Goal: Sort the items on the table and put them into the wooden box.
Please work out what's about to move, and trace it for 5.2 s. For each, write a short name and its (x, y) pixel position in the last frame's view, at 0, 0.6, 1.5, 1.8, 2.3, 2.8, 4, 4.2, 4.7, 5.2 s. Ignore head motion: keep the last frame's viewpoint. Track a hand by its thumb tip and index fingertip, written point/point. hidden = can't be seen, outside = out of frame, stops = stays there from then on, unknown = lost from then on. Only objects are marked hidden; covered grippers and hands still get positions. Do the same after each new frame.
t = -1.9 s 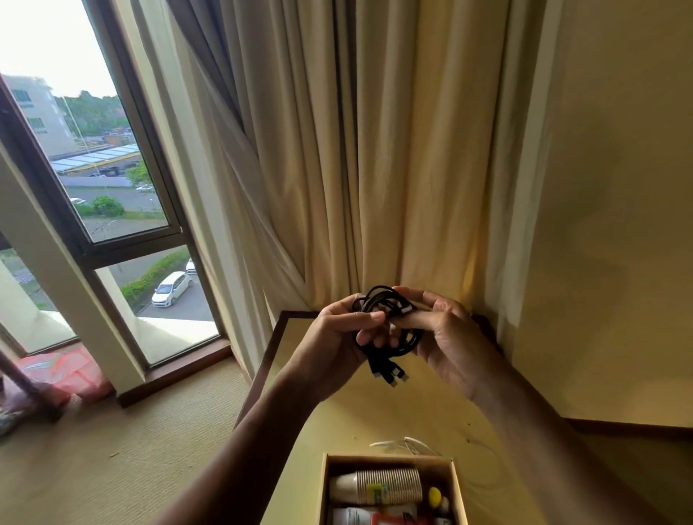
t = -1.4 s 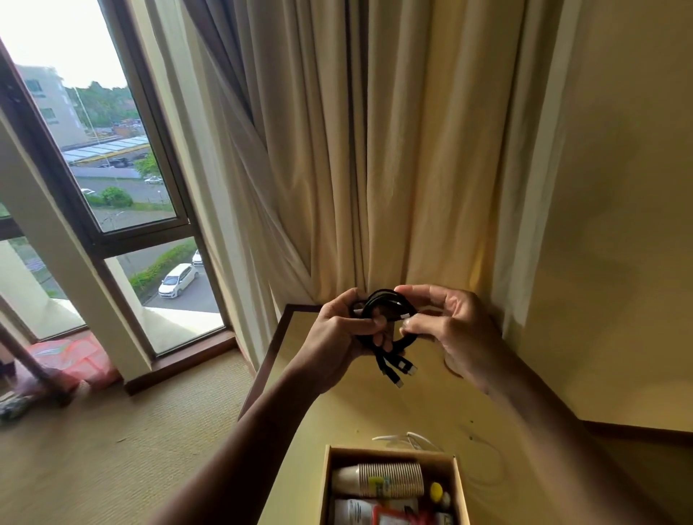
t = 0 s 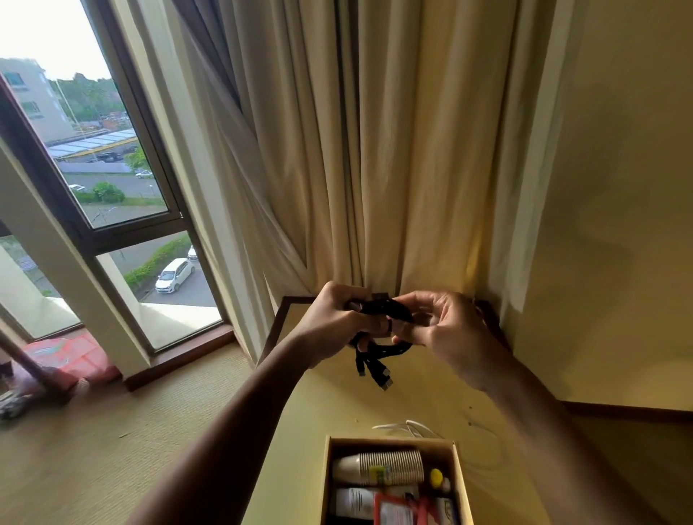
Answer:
black coiled cable: (381, 328) (381, 325) (411, 441) (432, 501) (426, 519) (432, 506) stops
white charging cable: (414, 429) (414, 429) (414, 429) (414, 429) (414, 429) (408, 420) (433, 310) (404, 342) (397, 361) (333, 373)
left hand: (383, 325)/(386, 322) (380, 322)/(384, 312) (399, 433)/(398, 436) (350, 454)/(343, 433) (345, 473)/(325, 435) (343, 470)/(324, 435) (318, 301)/(328, 293) (315, 298)/(323, 297) (407, 300)/(410, 309) (370, 288)/(374, 304)
right hand: (392, 324)/(385, 304) (415, 308)/(393, 311) (421, 432)/(416, 417) (443, 482)/(431, 480) (452, 507)/(442, 504) (419, 420)/(427, 421) (496, 306)/(480, 305) (502, 312)/(486, 308) (413, 302)/(404, 296) (411, 310)/(416, 282)

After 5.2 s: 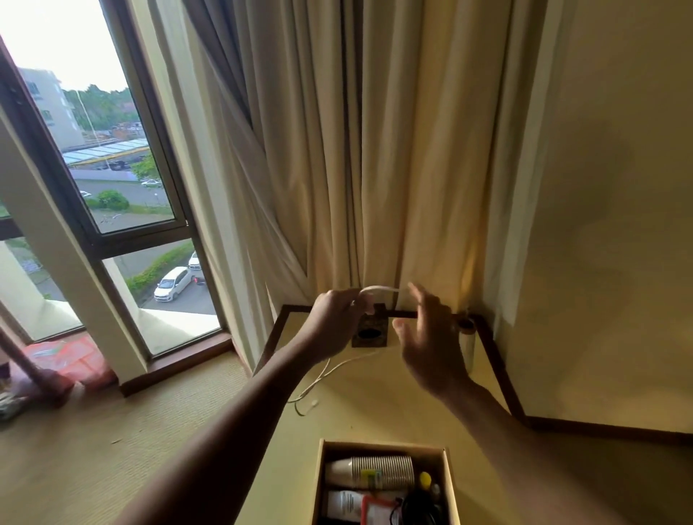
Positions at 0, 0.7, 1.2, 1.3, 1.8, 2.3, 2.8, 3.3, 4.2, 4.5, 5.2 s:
white charging cable: (328, 366) (369, 348) (433, 426) (430, 416) (389, 317) (387, 318) (373, 342) (381, 311) (380, 327) (377, 289) (392, 323)
left hand: (366, 294)/(369, 310) (380, 310)/(371, 319) (377, 314)/(376, 314) (398, 331)/(398, 341) (370, 251)/(385, 253) (378, 316)/(391, 340) (374, 269)/(385, 278) (386, 303)/(407, 322) (388, 314)/(408, 337) (377, 270)/(398, 282) (392, 296)/(407, 324)
right hand: (404, 316)/(409, 291) (398, 324)/(387, 320) (420, 318)/(408, 313) (418, 306)/(408, 300) (387, 334)/(379, 321) (408, 308)/(404, 300) (373, 349)/(356, 331) (411, 300)/(405, 295) (421, 303)/(417, 291) (375, 356)/(365, 329) (410, 302)/(408, 298)

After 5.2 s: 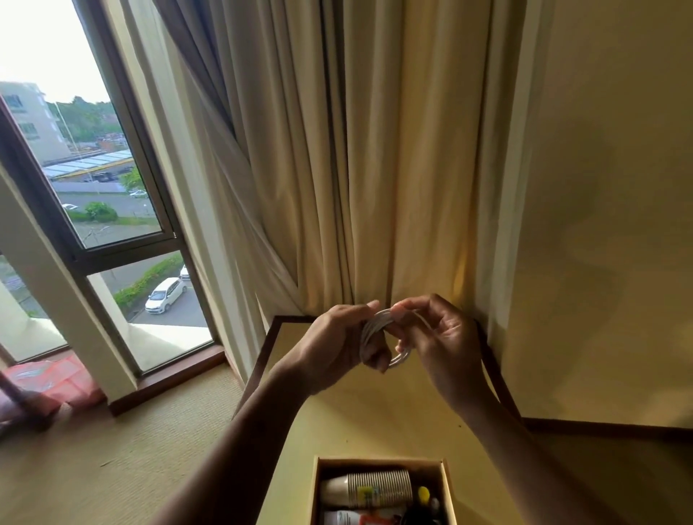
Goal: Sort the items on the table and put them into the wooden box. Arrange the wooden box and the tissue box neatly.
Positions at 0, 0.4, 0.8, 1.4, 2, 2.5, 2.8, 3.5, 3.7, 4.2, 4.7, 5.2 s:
white charging cable: (382, 337) (381, 337) (385, 336) (389, 341) (376, 347) (401, 375) (421, 472) outside outside (335, 378) stops
open wooden box: (382, 498) (382, 498) (382, 498) (382, 498) (382, 498) (382, 498) (382, 498) (382, 498) (382, 498) (392, 509) (327, 403) (294, 354)
left hand: (381, 309)/(398, 338) (365, 319)/(379, 326) (377, 320)/(383, 325) (384, 319)/(378, 321) (366, 319)/(370, 329) (389, 352)/(399, 356) (380, 445)/(390, 441) (341, 494)/(325, 461) (333, 496)/(316, 459) (315, 493)/(333, 493) (282, 398)/(293, 395) (265, 352)/(272, 349)
right hand: (399, 314)/(397, 310) (398, 321)/(392, 313) (393, 333)/(395, 310) (411, 341)/(394, 337) (405, 337)/(398, 341) (403, 376)/(412, 354) (424, 460)/(426, 445) outside/(432, 514) (441, 513)/(430, 498) (449, 494)/(446, 475) (386, 401)/(388, 384) (343, 349)/(349, 343)

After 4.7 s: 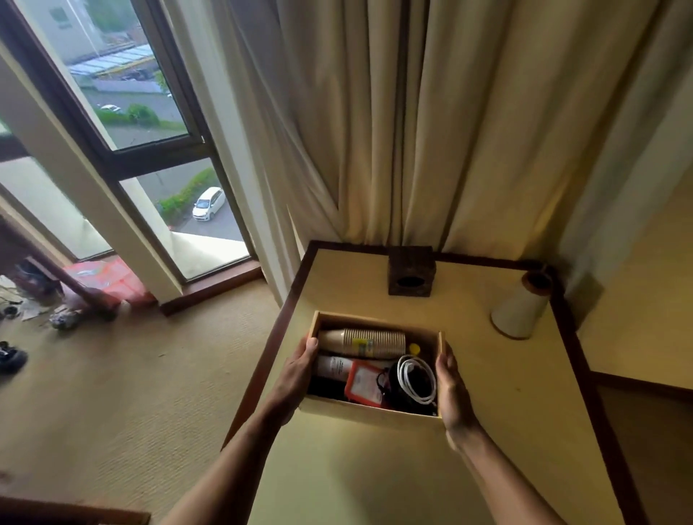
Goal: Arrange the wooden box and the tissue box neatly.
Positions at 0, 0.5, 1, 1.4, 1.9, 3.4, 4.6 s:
open wooden box: (375, 369) (333, 291) (341, 299) (343, 304) (344, 308) (353, 259) (353, 260)
dark brown tissue box: (412, 271) (412, 271) (412, 271) (412, 265) (432, 303) (430, 291) (419, 265)
left hand: (317, 340)/(329, 336) (300, 281)/(307, 278) (297, 288)/(301, 289) (297, 291)/(302, 293) (298, 290)/(303, 293) (307, 243)/(308, 240) (384, 333)/(371, 308)
right hand: (440, 356)/(442, 335) (389, 287)/(396, 279) (416, 280)/(441, 259) (424, 266)/(439, 243) (447, 292)/(452, 273) (397, 250)/(395, 249) (403, 280)/(416, 265)

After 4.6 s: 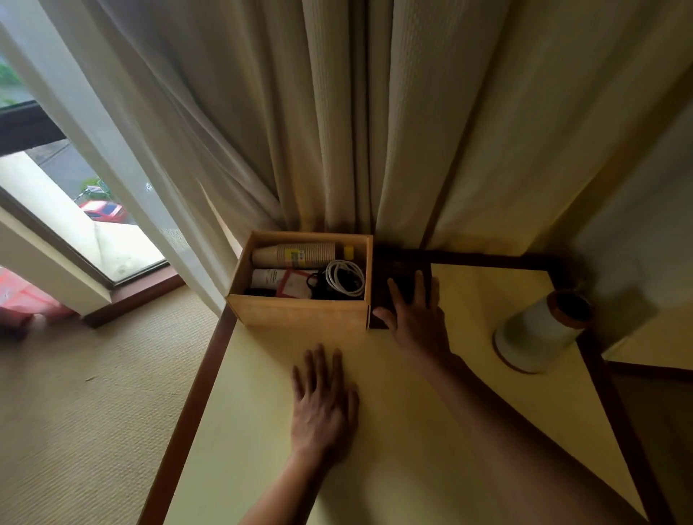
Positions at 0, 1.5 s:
white vase with brown rim: (540, 332) (463, 293)
left hand: (354, 386)/(334, 348) (380, 410)/(366, 368)
right hand: (378, 307)/(394, 279) (443, 318)/(489, 295)

